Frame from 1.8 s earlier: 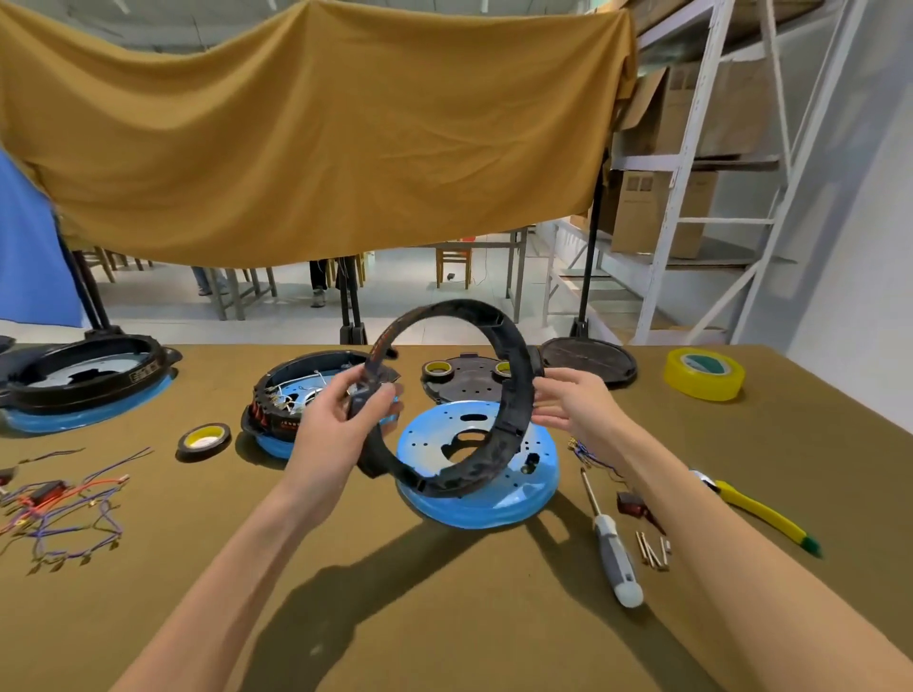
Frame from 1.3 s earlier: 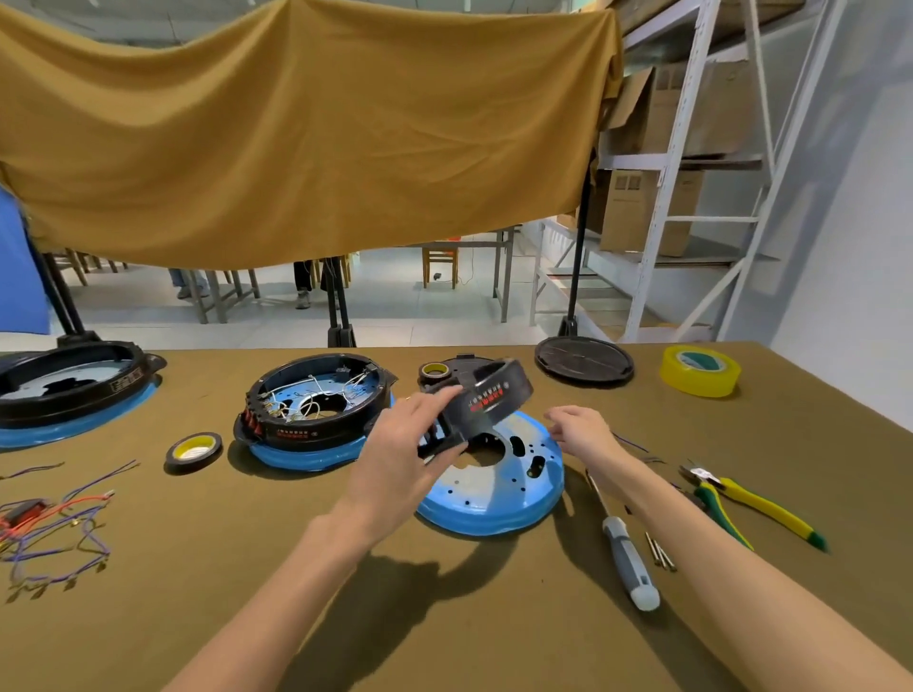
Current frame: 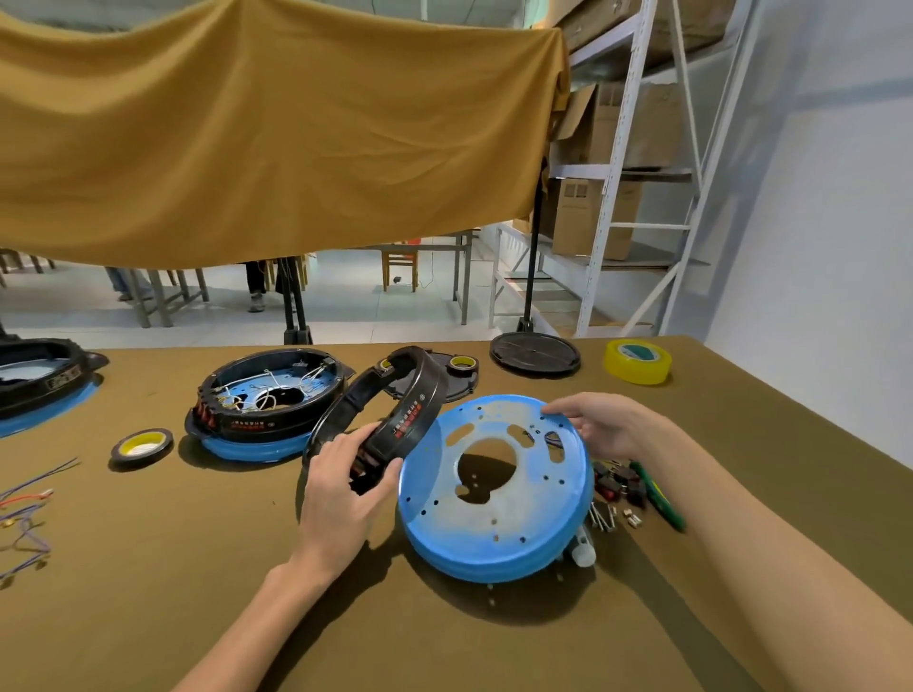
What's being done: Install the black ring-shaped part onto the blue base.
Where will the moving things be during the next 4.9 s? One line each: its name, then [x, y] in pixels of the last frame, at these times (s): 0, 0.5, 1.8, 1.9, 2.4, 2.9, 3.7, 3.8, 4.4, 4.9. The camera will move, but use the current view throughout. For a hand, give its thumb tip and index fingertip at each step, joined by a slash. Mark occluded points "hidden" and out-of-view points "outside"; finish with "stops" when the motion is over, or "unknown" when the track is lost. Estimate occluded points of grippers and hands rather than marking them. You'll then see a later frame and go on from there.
black plastic ring: [374, 424] [331, 390] [415, 434] [420, 451] [455, 466] [436, 468] [458, 431] [463, 416] [435, 468] [429, 473]
blue round base: [495, 487] [500, 370] [453, 473] [456, 482] [428, 486] stops
left hand: [399, 461]/[380, 423] [314, 403]/[314, 385] [445, 477]/[434, 435] [463, 502]/[452, 460] [423, 457]/[426, 435] [347, 460]/[352, 445] [360, 415]/[360, 382] [368, 406]/[369, 373] [373, 461]/[360, 435] [349, 459]/[346, 456]
right hand: [536, 416]/[538, 417] [501, 437]/[483, 419] [523, 429]/[513, 440] [524, 414]/[516, 428] [508, 442]/[513, 448] [492, 426]/[485, 434] [496, 432]/[495, 433] [502, 434]/[499, 440] [475, 409]/[476, 401] [489, 430]/[480, 421]

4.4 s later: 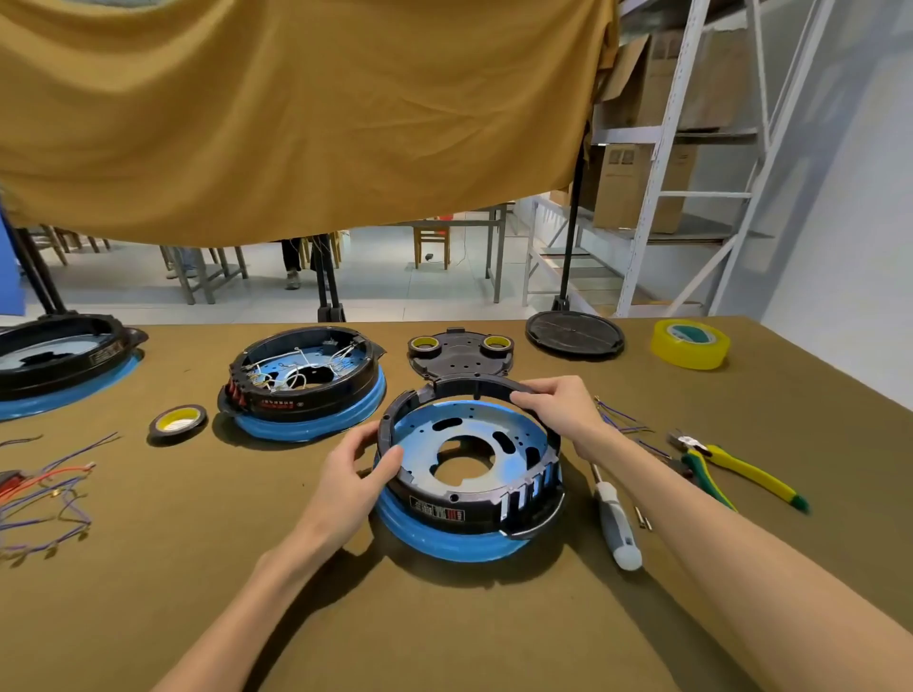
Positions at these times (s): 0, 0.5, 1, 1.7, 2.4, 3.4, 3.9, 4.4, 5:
black plastic ring: [468, 455] [462, 461] [448, 450] [446, 439] [446, 440] [452, 457] [451, 469] [451, 471] [443, 465]
blue round base: [465, 479] [465, 479] [465, 479] [465, 479] [435, 469] [441, 479] [440, 485] [440, 486] [427, 494]
left hand: [402, 447]/[390, 419] [378, 444]/[375, 440] [343, 440]/[357, 429] [360, 460]/[360, 450] [376, 453]/[356, 418] [363, 429]/[376, 452] [356, 426]/[385, 439] [357, 434]/[383, 455] [358, 460]/[359, 435]
right hand: [511, 393]/[512, 385] [525, 416]/[516, 406] [514, 432]/[519, 391] [514, 418]/[538, 401] [513, 410]/[514, 408] [517, 437]/[514, 435] [512, 443]/[527, 444] [509, 434]/[518, 438] [496, 392]/[501, 386]

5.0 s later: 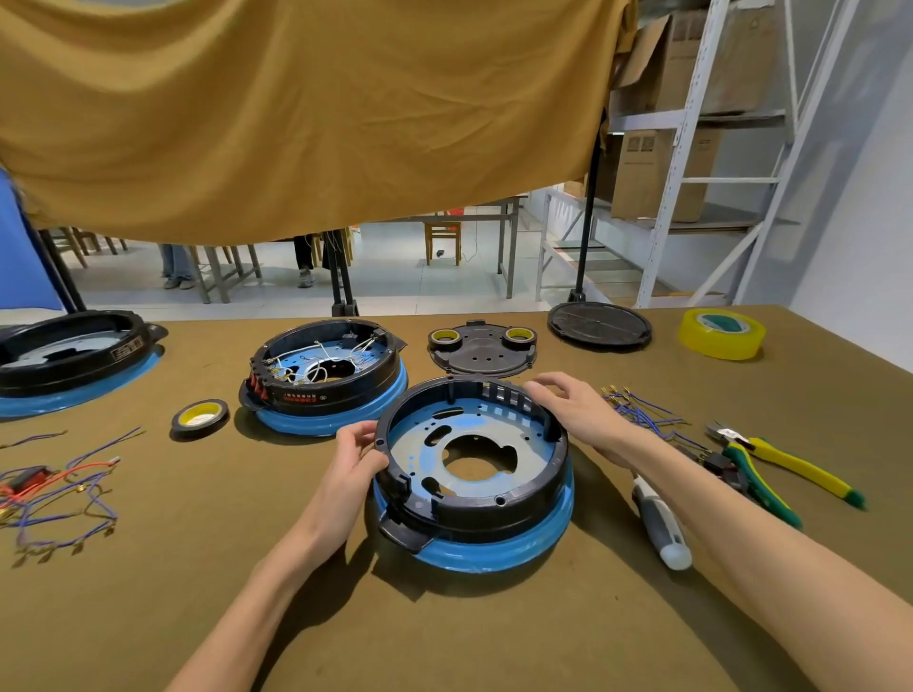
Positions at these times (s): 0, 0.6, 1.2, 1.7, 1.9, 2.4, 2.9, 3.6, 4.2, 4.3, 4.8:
black plastic ring: [472, 459] [481, 472] [499, 510] [521, 530] [512, 516] [496, 486] [490, 485] [492, 492] [490, 493] [490, 493] [499, 511]
blue round base: [475, 487] [486, 528] [486, 528] [486, 528] [519, 551] [488, 515] [488, 513] [489, 521] [489, 521] [489, 521] [498, 538]
left hand: [386, 454]/[385, 428] [401, 431]/[395, 427] [389, 411]/[406, 436] [428, 441]/[460, 465] [447, 459]/[454, 450] [413, 437]/[437, 435] [408, 446]/[427, 431] [412, 440]/[432, 436] [397, 431]/[427, 443] [397, 430]/[424, 445] [413, 424]/[450, 430]
right hand: [525, 383]/[529, 378] [529, 399]/[520, 394] [541, 400]/[525, 400] [562, 461]/[563, 437] [569, 458]/[551, 432] [562, 424]/[540, 419] [542, 422]/[519, 423] [542, 412]/[532, 427] [534, 411]/[533, 399] [511, 410]/[511, 375] [486, 426]/[483, 409]

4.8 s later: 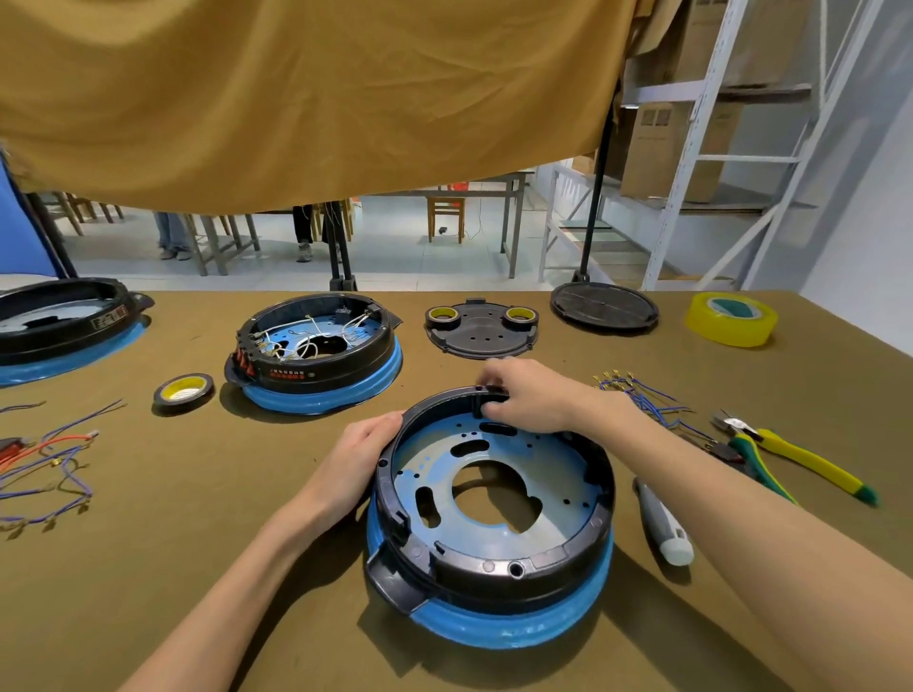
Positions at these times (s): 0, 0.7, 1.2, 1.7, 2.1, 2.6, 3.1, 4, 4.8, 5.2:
black plastic ring: [492, 498] [494, 498] [493, 502] [499, 508] [499, 511] [496, 511] [483, 471] [488, 457] [479, 453] [480, 460]
blue round base: [491, 526] [492, 528] [491, 532] [497, 542] [495, 544] [495, 544] [484, 499] [475, 481] [475, 485] [471, 494]
left hand: [404, 406]/[443, 413] [402, 408]/[438, 425] [424, 405]/[423, 374] [569, 537]/[547, 518] [571, 592]/[559, 510] [580, 528]/[553, 520] [599, 519]/[514, 457] [587, 529]/[553, 489] [561, 456]/[518, 484] [516, 467]/[480, 433]
right hand: [482, 409]/[480, 392] [494, 415]/[480, 404] [523, 417]/[510, 416] [542, 429]/[529, 426] [548, 432]/[536, 431] [551, 436]/[534, 433] [552, 420]/[553, 414] [567, 450]/[573, 441] [540, 393]/[533, 408] [539, 404]/[541, 421]

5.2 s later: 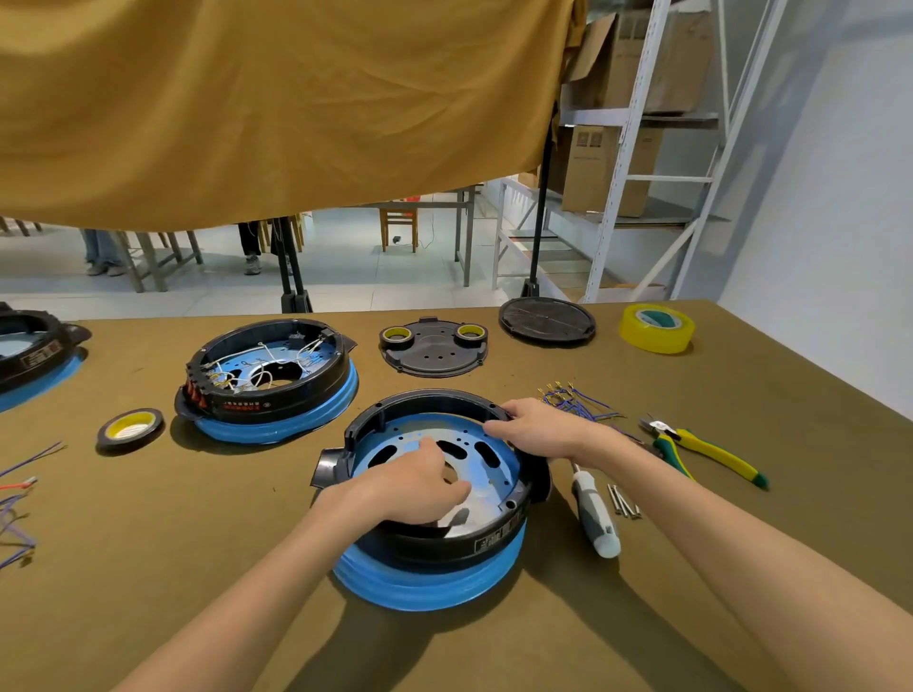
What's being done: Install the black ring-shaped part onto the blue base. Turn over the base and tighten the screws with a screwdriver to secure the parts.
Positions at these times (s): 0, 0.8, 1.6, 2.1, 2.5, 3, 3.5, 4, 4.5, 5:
black plastic ring: [435, 477] [432, 476] [427, 476] [425, 478] [424, 474] [450, 395] [414, 379] [412, 439] [414, 471] [411, 470]
blue round base: [429, 508] [423, 504] [420, 505] [420, 502] [421, 500] [454, 403] [427, 344] [409, 458] [407, 496] [403, 495]
left hand: [467, 481]/[435, 451] [460, 482]/[444, 499] [469, 488]/[442, 506] [468, 442]/[448, 460] [469, 432]/[447, 452] [451, 335]/[470, 343] [423, 394]/[438, 395] [475, 412]/[477, 387] [472, 471]/[457, 446] [506, 438]/[495, 393]
right hand: [487, 421]/[490, 436] [501, 418]/[500, 442] [497, 421]/[490, 435] [499, 421]/[496, 432] [485, 415]/[499, 447] [490, 338]/[492, 341] [431, 425]/[453, 335] [483, 396]/[476, 419] [486, 421]/[499, 446] [568, 402]/[564, 414]

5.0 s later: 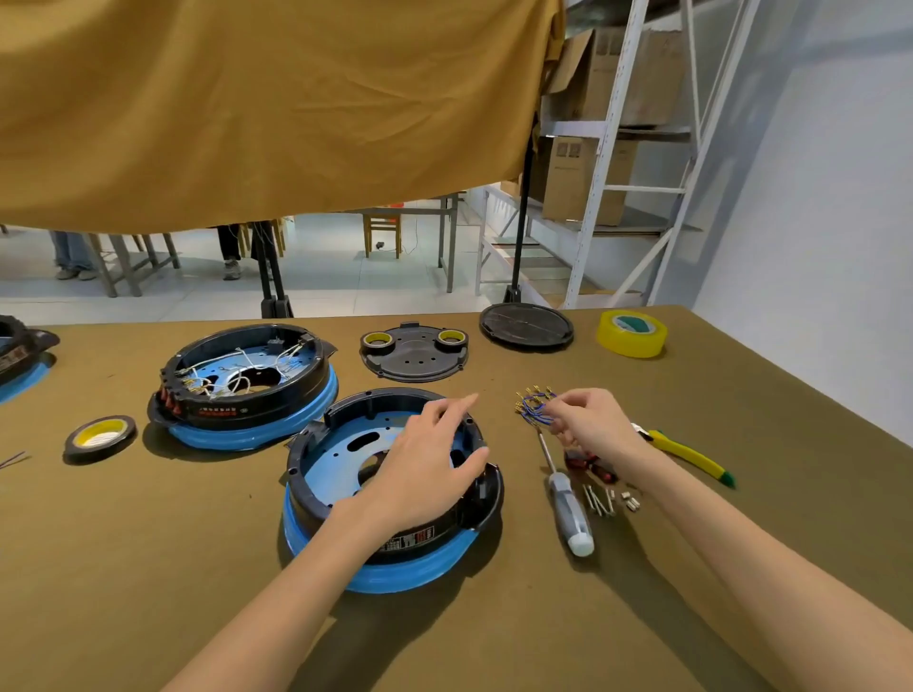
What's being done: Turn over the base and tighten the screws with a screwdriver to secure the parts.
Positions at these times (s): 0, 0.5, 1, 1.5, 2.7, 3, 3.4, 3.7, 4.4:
left hand: [486, 440]/[475, 396] [487, 446]/[479, 411] [487, 445]/[477, 408] [487, 446]/[459, 389] [446, 464]/[442, 451] [445, 463]/[442, 455] [439, 463]/[438, 471] [438, 466]/[438, 471] [449, 444]/[428, 412]
right hand: [546, 405]/[542, 416] [643, 496]/[626, 487] [632, 472]/[627, 465] [488, 403]/[485, 403] [466, 412]/[465, 413] [463, 416]/[465, 413] [464, 410]/[458, 413] [464, 417]/[460, 416] [461, 419]/[474, 437]

